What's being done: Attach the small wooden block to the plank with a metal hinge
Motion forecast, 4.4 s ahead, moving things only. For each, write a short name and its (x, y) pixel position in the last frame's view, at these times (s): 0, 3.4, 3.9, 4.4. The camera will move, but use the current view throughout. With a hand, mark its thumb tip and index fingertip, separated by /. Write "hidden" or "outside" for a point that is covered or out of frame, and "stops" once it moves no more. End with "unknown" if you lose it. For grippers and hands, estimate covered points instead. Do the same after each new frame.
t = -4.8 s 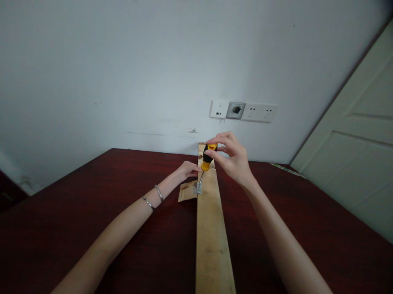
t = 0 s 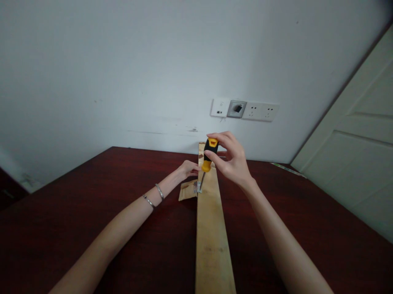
yellow and black screwdriver: (208, 162) (207, 170) stops
right hand: (208, 153)/(206, 138) (212, 159)/(202, 151) (207, 160)/(199, 149) (204, 160)/(205, 152)

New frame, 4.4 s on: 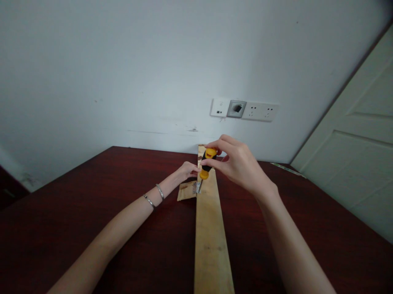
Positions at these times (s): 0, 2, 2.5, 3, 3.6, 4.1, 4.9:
yellow and black screwdriver: (206, 170) (201, 168) (204, 167) (215, 158) (236, 175) (230, 187) (238, 207)
right hand: (203, 160)/(204, 152) (203, 165)/(196, 145) (197, 162)/(205, 148) (213, 146)/(222, 136) (233, 156)/(234, 158) (222, 170)/(224, 169) (221, 158)/(222, 154)

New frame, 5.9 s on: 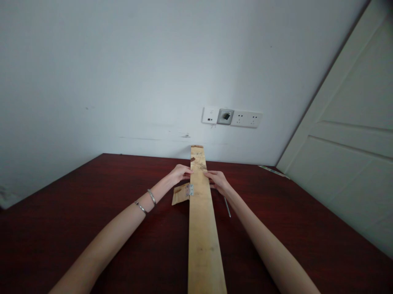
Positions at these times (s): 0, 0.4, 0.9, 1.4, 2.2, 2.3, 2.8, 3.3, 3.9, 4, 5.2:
long wooden plank: (203, 220) (202, 219) (204, 219) (203, 221) (199, 221) (199, 221) (203, 218) (205, 218) (203, 219) (204, 218) (198, 211)
small wooden block with metal hinge: (181, 194) (179, 194) (176, 192) (176, 184) (194, 196) (194, 196) (187, 179) (180, 188) (177, 194) (176, 193) (170, 189)
left hand: (195, 174)/(193, 172) (194, 172)/(193, 172) (171, 208)/(178, 181) (169, 192)/(177, 160) (206, 204)/(218, 175) (206, 204)/(218, 176) (187, 189)/(201, 165) (169, 205)/(181, 177) (190, 166)/(186, 170) (194, 170)/(191, 173) (186, 164)/(185, 164)

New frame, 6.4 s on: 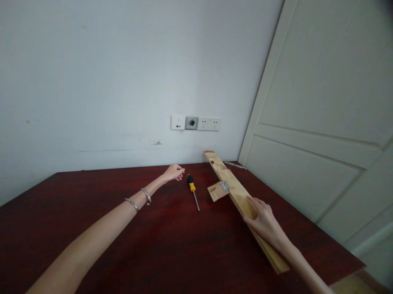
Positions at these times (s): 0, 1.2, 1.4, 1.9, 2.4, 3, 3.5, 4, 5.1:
yellow and black screwdriver: (193, 189) (193, 189) (193, 189) (194, 187) (194, 187) (216, 181) (227, 172) (247, 179) (249, 188)
small wooden block with metal hinge: (217, 191) (225, 191) stops
left hand: (187, 171)/(184, 174) (191, 176)/(187, 180) (193, 177)/(187, 181) (195, 178)/(188, 179) (195, 179)/(190, 178) (213, 170)/(210, 174) (214, 167)/(211, 172) (182, 171)/(182, 174) (146, 181)/(147, 179)
right hand: (245, 213)/(246, 197) (253, 212)/(254, 198) (253, 212)/(255, 198) (252, 209)/(257, 194) (247, 202)/(249, 190) (216, 177)/(218, 172) (225, 174)/(225, 170) (247, 180)/(248, 177) (219, 172)/(220, 167)

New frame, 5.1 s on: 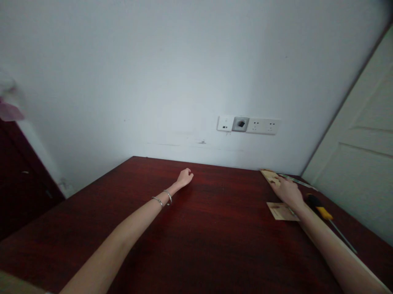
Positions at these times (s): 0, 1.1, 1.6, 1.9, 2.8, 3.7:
left hand: (191, 174)/(191, 172) (192, 182)/(193, 178) stops
right hand: (272, 182)/(275, 177) (220, 189)/(220, 185) (220, 189)/(221, 185) (221, 189)/(221, 185) (221, 189)/(221, 185) (226, 185)/(226, 178)

